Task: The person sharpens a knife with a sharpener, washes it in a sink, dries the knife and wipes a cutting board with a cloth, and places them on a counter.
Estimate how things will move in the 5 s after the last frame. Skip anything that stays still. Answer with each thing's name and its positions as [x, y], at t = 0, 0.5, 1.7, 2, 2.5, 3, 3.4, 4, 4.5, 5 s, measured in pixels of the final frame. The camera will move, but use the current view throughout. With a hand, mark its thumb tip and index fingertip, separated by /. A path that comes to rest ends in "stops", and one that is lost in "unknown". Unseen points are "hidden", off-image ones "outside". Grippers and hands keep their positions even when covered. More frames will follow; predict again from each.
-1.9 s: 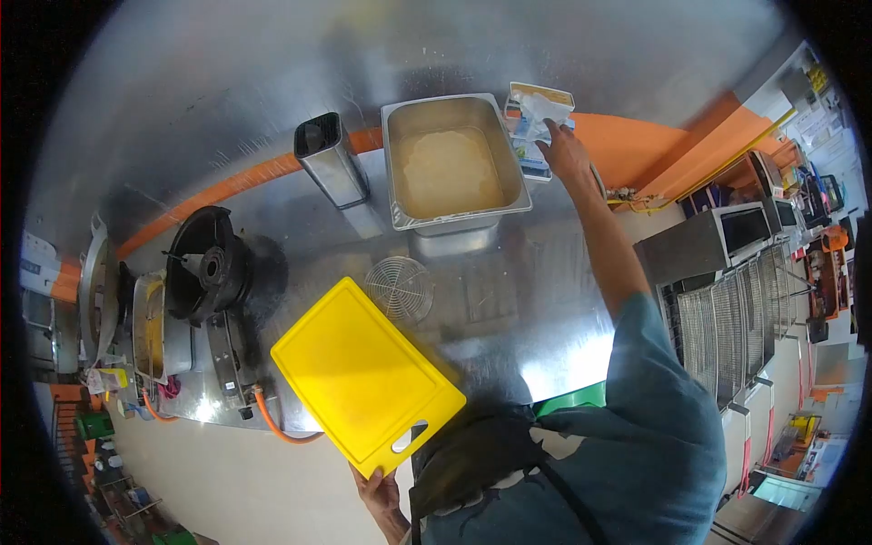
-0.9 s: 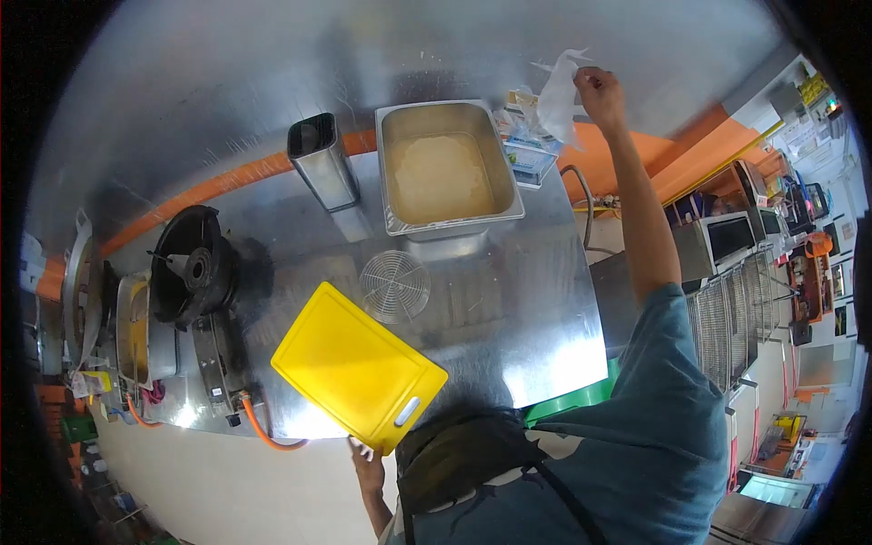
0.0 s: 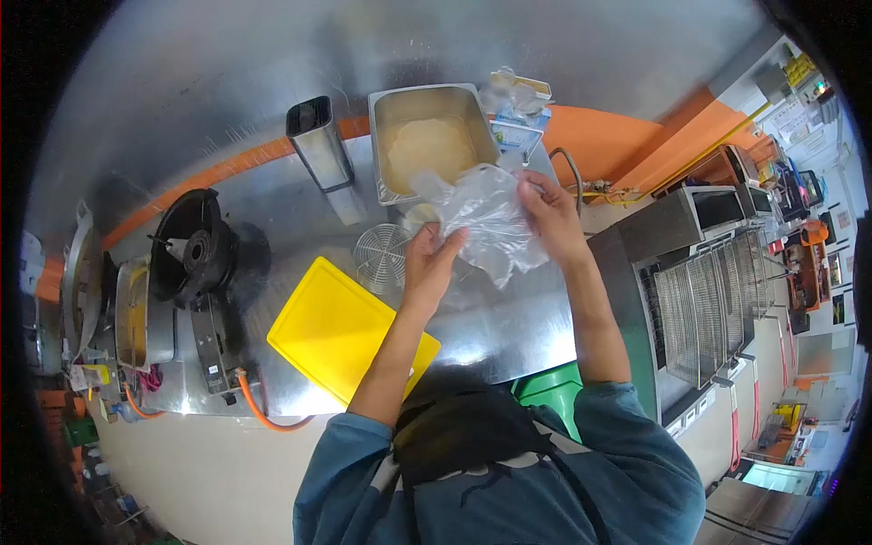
yellow cutting board: [343, 335] [343, 335] [343, 335] [343, 335] [315, 390] [325, 401] [297, 474] [177, 521] [115, 499] [85, 459]
clear plastic gloves: [484, 218] [397, 324] [417, 497] [432, 490] [405, 435] [423, 454] outside outside [122, 496] [102, 469]
left hand: [462, 231]/[454, 220] [353, 351]/[348, 332] [402, 496]/[408, 491] [401, 491]/[407, 488] [403, 488]/[412, 483] [367, 521]/[383, 512] [288, 533]/[292, 521] outside/[229, 544] [113, 483]/[108, 478] [91, 445]/[84, 437]
right hand: [517, 195]/[515, 179] [446, 305]/[443, 286] [401, 472]/[386, 460] [417, 466]/[416, 453] [385, 404]/[381, 410] [401, 417]/[399, 407] [362, 537]/[347, 505] [184, 527]/[182, 515] [125, 494]/[126, 491] [102, 461]/[104, 458]

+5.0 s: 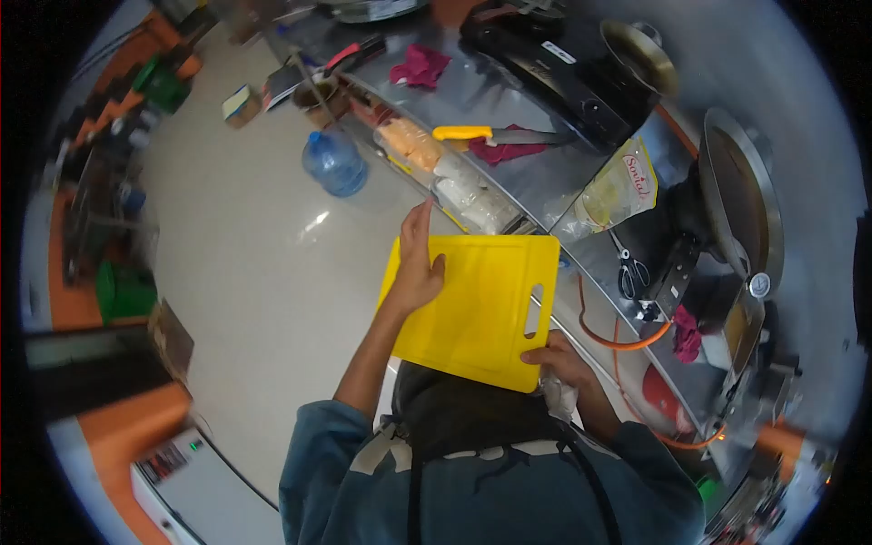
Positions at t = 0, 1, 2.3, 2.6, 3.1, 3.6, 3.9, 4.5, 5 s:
yellow cutting board: [473, 308] [453, 175] [422, 230] [422, 240] [416, 280] [417, 294] [416, 280] [399, 308] [391, 374]
clear plastic gloves: [557, 396] [373, 311] [309, 311] [307, 321] [303, 337] [308, 347] [315, 356] [315, 355] [319, 333]
magenta cloth: [420, 67] [415, 89] [419, 283] [448, 308] [419, 309] [426, 255] [412, 236] [425, 42] hidden
yellow-handled knife: [496, 135] [496, 135] [496, 135] [496, 135] [496, 135] [496, 135] [496, 135] [496, 135] [510, 113]
left hand: [442, 248]/[438, 208] [416, 96]/[421, 91] [388, 303]/[405, 318] [389, 302]/[405, 320] [403, 270]/[412, 278] [370, 283]/[382, 297] [402, 209]/[400, 219] [451, 85]/[459, 66] [493, 153]/[499, 149]
right hand: [525, 357]/[511, 340] [427, 283]/[433, 282] [366, 305]/[377, 304] [369, 320]/[379, 316] [364, 347]/[375, 344] [367, 363]/[371, 357] [368, 374]/[370, 369] [358, 381]/[361, 375] [349, 374]/[357, 369]

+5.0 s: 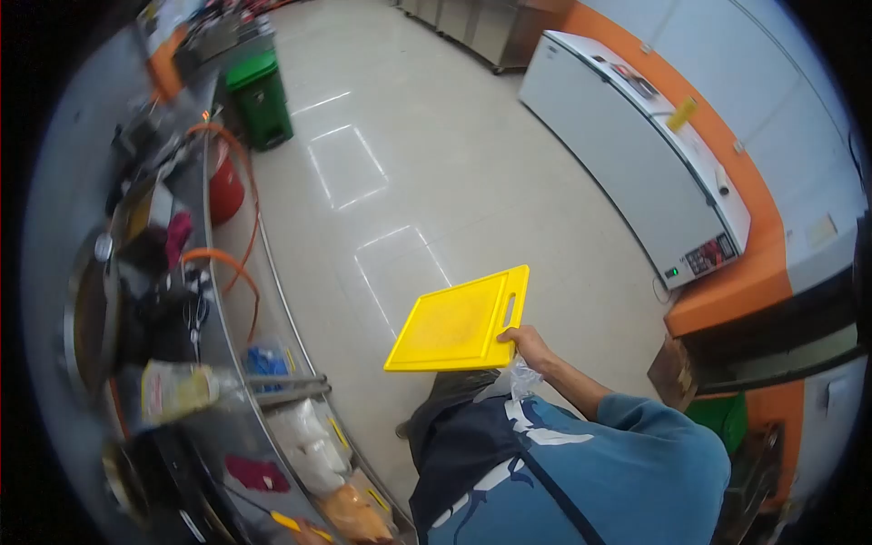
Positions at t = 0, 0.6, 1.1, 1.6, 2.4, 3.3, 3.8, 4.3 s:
yellow cutting board: [459, 324] [578, 225] [610, 172] [624, 100] [624, 56] [616, 48] [598, 42] [596, 50]
clear plastic gloves: [519, 380] [600, 267] [620, 193] [627, 108] [618, 52] [613, 43] [585, 36] [580, 43]
yellow-handled knife: [270, 512] [455, 262] [506, 119] [568, 54] [597, 39] [588, 36] stops
black smartphone: hidden [598, 57] [598, 57] [598, 57] [600, 53] [582, 47] [576, 42] [575, 43]
left hand: [298, 485]/[292, 485] [470, 271]/[457, 271] [516, 144]/[508, 141] [572, 72]/[567, 69] [601, 54]/[592, 50] [584, 46]/[580, 42] [579, 41]/[574, 37] [578, 40]/[572, 37]
right hand: [502, 334]/[494, 335] [596, 237]/[590, 239] [619, 178]/[610, 179] [628, 103]/[624, 107] [623, 52]/[625, 60] [615, 44]/[616, 50] [590, 38]/[591, 42] [587, 45]/[588, 50]

